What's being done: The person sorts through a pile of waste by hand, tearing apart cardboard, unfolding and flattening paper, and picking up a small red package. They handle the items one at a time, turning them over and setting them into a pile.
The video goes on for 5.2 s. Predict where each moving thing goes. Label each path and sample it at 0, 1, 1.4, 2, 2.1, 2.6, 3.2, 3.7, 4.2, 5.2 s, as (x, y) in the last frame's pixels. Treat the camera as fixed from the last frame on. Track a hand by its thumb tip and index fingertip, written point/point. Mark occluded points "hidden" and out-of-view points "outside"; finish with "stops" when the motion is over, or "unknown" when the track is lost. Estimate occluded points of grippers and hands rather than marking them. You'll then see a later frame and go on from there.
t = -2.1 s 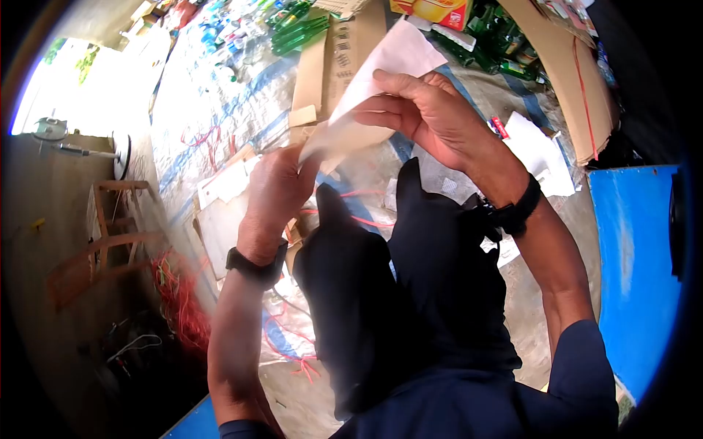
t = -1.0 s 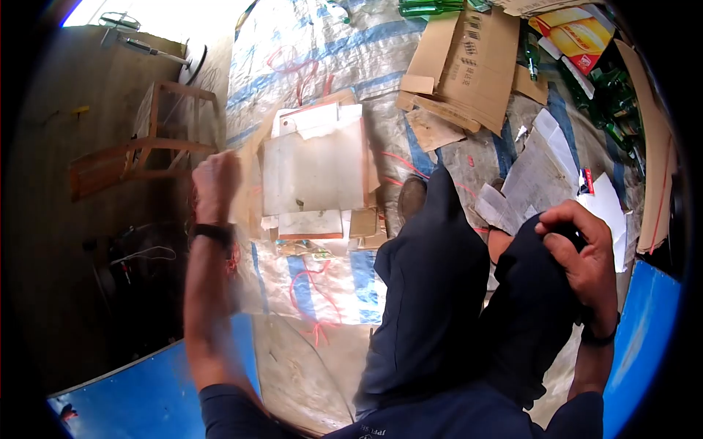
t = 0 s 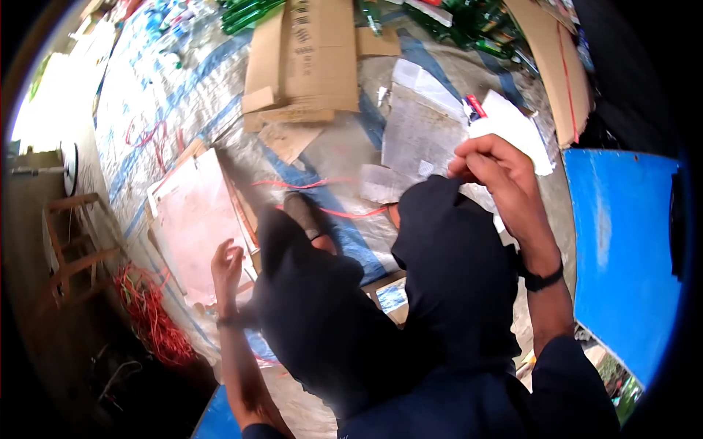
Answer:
small red SanDisk package: (473, 108) (473, 108) (474, 105) (456, 135) (442, 153) (435, 165) (443, 133) (440, 142) (446, 147) (438, 157)
left hand: (239, 247)/(233, 237) (283, 345)/(262, 328) (284, 319)/(265, 313) (278, 327)/(261, 319) (268, 335)/(253, 319) (265, 336)/(253, 323) (273, 337)/(256, 333) stops
right hand: (471, 157)/(458, 154) (485, 136)/(484, 124) (477, 119)/(474, 115) (463, 144)/(463, 144) (453, 157)/(456, 155) (439, 164)/(462, 165) (454, 130)/(446, 129) (452, 137)/(454, 132) (457, 144)/(478, 139) (454, 153)/(465, 151)

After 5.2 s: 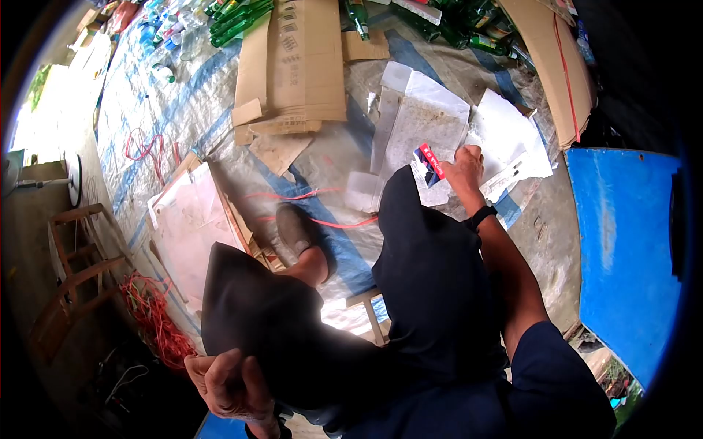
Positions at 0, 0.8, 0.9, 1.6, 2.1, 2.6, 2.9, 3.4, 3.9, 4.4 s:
small red SanDisk package: (428, 165) (414, 126) (414, 115) (293, 69) (200, 126) (195, 130) (173, 151) (118, 191) (88, 230) (198, 253)
dirty grey-white paper sheet: (417, 132) (412, 131) (405, 126) (307, 137) (240, 172) (233, 157) (219, 168) (173, 209) (126, 228) (187, 238)
left hand: (248, 354)/(233, 351) (244, 357)/(233, 353) (245, 357)/(233, 354) (253, 364)/(234, 364) (197, 298)/(225, 279) (171, 196)/(216, 168) (168, 190)/(201, 174) (124, 219)/(133, 207) (97, 247)/(101, 239) (201, 261)/(203, 260)
right hand: (445, 160)/(457, 157) (431, 118)/(441, 104) (432, 107)/(440, 90) (312, 49)/(316, 31) (210, 106)/(217, 84) (207, 115)/(214, 94) (190, 139)/(205, 115) (182, 211)/(199, 194) (337, 334)/(324, 304) (345, 310)/(345, 283)

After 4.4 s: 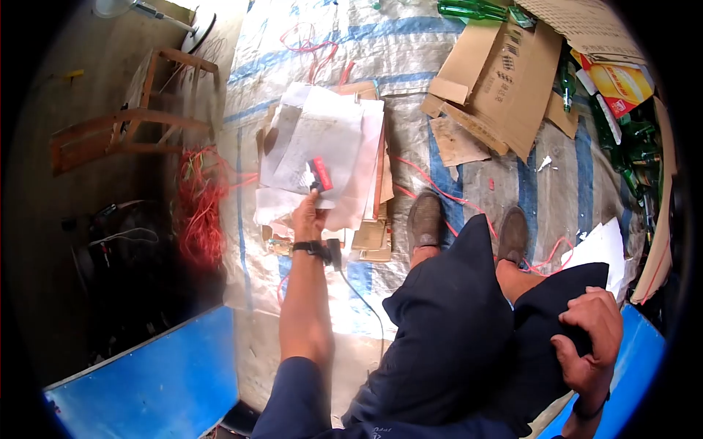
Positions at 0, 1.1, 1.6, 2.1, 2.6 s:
small red SanDisk package: (317, 176) (336, 188) stops
left hand: (314, 185)/(315, 185) (342, 205)/(342, 202) (343, 227)/(348, 230) (406, 212)/(408, 213) (447, 164)/(441, 167)
right hand: (556, 337)/(573, 318) (558, 332)/(576, 315) (565, 334)/(583, 316) (570, 338)/(586, 323) (586, 339)/(598, 328)

